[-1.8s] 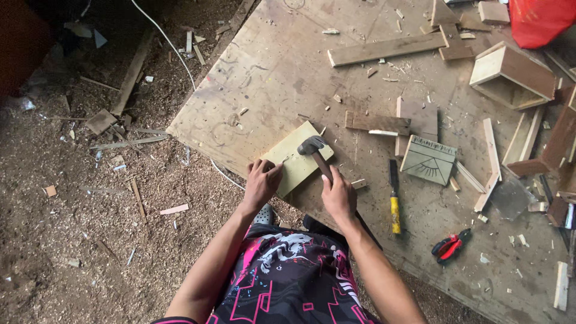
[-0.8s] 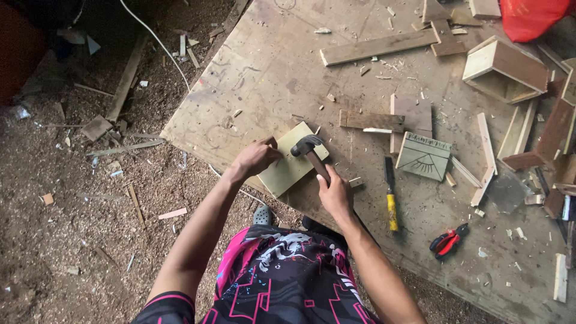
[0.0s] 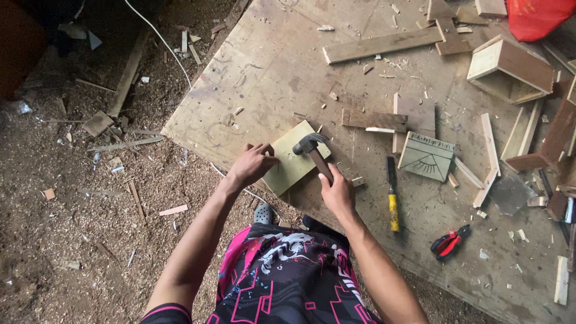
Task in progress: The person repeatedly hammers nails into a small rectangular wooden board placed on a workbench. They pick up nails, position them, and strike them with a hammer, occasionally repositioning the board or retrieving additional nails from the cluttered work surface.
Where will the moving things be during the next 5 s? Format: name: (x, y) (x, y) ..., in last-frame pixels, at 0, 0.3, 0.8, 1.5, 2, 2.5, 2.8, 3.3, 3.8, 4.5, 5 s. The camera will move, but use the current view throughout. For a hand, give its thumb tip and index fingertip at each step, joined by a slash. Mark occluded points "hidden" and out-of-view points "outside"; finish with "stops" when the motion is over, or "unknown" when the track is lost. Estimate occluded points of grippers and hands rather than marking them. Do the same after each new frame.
claw hammer: (321, 166) (320, 166) (322, 165) (321, 165) (320, 166) (311, 172) (311, 171) (310, 172) (307, 174) (306, 171) (308, 176)
right hand: (321, 175)/(327, 164) (320, 175)/(327, 164) (321, 175)/(330, 163) (320, 174)/(327, 162) (319, 175)/(326, 161) (310, 178)/(315, 165) (311, 178)/(315, 165) (310, 179)/(314, 166) (308, 180)/(311, 168) stops

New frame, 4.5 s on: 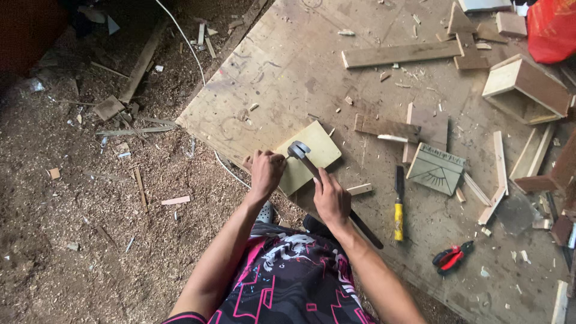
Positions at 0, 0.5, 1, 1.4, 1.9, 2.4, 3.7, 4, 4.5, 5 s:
claw hammer: (315, 172) (317, 176) (326, 173) (325, 172) (340, 180) (345, 180) (435, 235) (479, 256) (516, 273) (527, 271)
small reddish-brown wood block: (562, 229) (562, 229) (562, 229) (562, 229) (562, 229) (562, 229) (562, 229) (562, 229) (562, 229) outside
small metal nail: (287, 158) (288, 159) (289, 153) (286, 155) (273, 149) hidden hidden hidden hidden hidden
left hand: (286, 162)/(285, 159) (286, 161)/(285, 160) (282, 161)/(277, 155) (289, 164)/(283, 159) (276, 148)/(275, 148) (296, 125)/(296, 123) (388, 213)/(389, 207) (447, 233)/(445, 226) (507, 247)/(502, 241) (545, 214)/(549, 208)
right hand: (316, 181)/(320, 169) (316, 184)/(322, 172) (323, 183)/(331, 173) (321, 183)/(331, 173) (338, 187)/(343, 183) (346, 188)/(351, 177) (429, 234)/(433, 241) (473, 260)/(477, 262) (509, 274)/(514, 281) (520, 272)/(518, 279)

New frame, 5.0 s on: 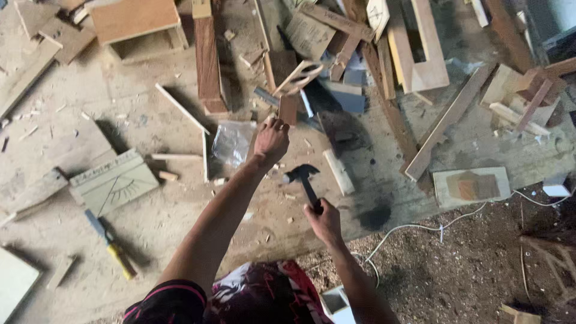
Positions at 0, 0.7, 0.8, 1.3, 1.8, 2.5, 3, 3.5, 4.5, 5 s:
claw hammer: (312, 198) (312, 195) (311, 195) (301, 212) (286, 223) (328, 193) (391, 170) (384, 163) (378, 160) (377, 162)
small reddish-brown wood block: (288, 109) (285, 122) (275, 129) (226, 208) (242, 210) (210, 205) stops
left hand: (285, 138)/(285, 129) (290, 122)/(290, 119) (286, 132)/(284, 119) (203, 205)/(208, 203) (249, 234)/(254, 230) (324, 170)/(326, 182) (385, 150)/(388, 160) (377, 146)/(381, 155) (372, 146)/(376, 153) (370, 148)/(374, 155)
right hand: (306, 205)/(312, 211) (306, 202)/(314, 206) (305, 202)/(313, 205) (295, 222)/(303, 223) (282, 234)/(287, 236) (369, 176)/(369, 173) (431, 108)/(435, 115) (435, 107)/(435, 106) (426, 105)/(426, 104) (428, 104)/(430, 103)

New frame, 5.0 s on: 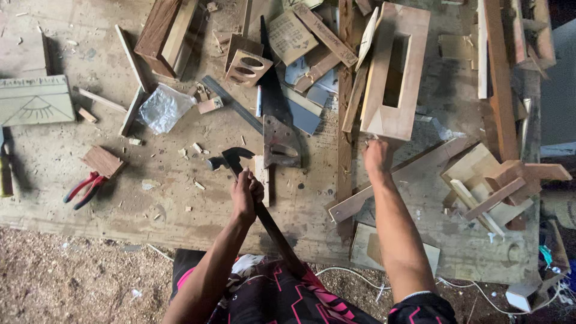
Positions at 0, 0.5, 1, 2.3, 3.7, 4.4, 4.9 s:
claw hammer: (248, 187) (244, 187) (246, 190) (243, 196) outside outside outside
bunch of nails: (370, 140) (373, 137) (377, 144) (358, 137) outside outside outside
left hand: (246, 169)/(250, 178) (240, 170)/(245, 178) (242, 172)/(246, 180) (236, 177)/(244, 187) outside outside outside
right hand: (366, 148)/(369, 147) (372, 141)/(376, 139) (379, 152)/(375, 143) (357, 137)/(363, 135) outside outside outside

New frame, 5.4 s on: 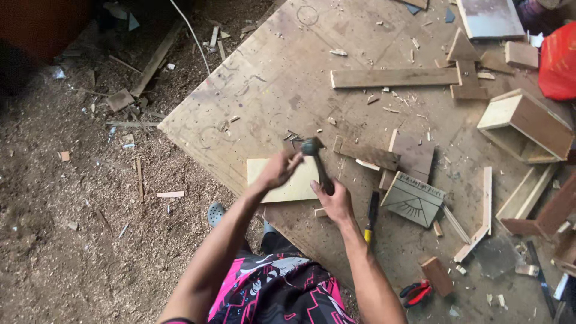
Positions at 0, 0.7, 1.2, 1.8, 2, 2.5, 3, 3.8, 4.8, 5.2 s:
claw hammer: (323, 175) (344, 188) (347, 187) (343, 191) (343, 191) (343, 195) (325, 196) (325, 199) (309, 200) (306, 201)
small metal nail: hidden hidden hidden hidden hidden (299, 151) (290, 177) (280, 177) (275, 181) (276, 181)
left hand: (299, 157)/(298, 159) (293, 133)/(292, 133) (299, 141)/(296, 141) (298, 150)/(294, 152) (298, 138)/(295, 138) (294, 152)/(295, 153) (281, 176)/(281, 174) (283, 178)/(279, 175) (271, 188)/(270, 182) (273, 188)/(270, 182)
right hand: (312, 184)/(321, 189) (332, 192)/(337, 206) (336, 191)/(342, 206) (333, 197)/(339, 211) (334, 197)/(338, 211) (333, 199)/(338, 214) (319, 204)/(325, 222) (318, 208)/(322, 220) (310, 208)/(315, 199) (308, 207)/(312, 199)

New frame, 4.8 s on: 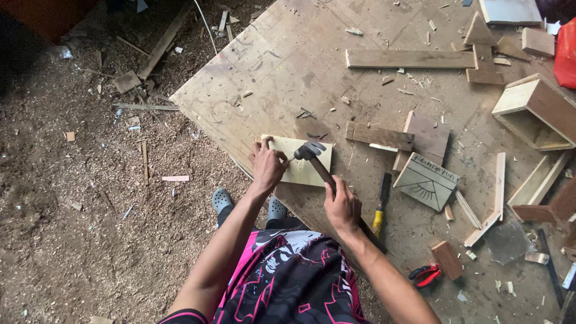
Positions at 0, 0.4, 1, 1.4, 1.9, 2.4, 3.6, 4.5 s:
claw hammer: (326, 176) (323, 177) (322, 177) (322, 176) (320, 178) (322, 173) (311, 171) (315, 172)
right hand: (327, 184)/(332, 176) (325, 184)/(329, 176) (324, 185)/(329, 178) (324, 184)/(329, 176) (322, 184)/(325, 175) (323, 181)/(328, 172) (312, 177)/(315, 167) (317, 179)/(322, 170)

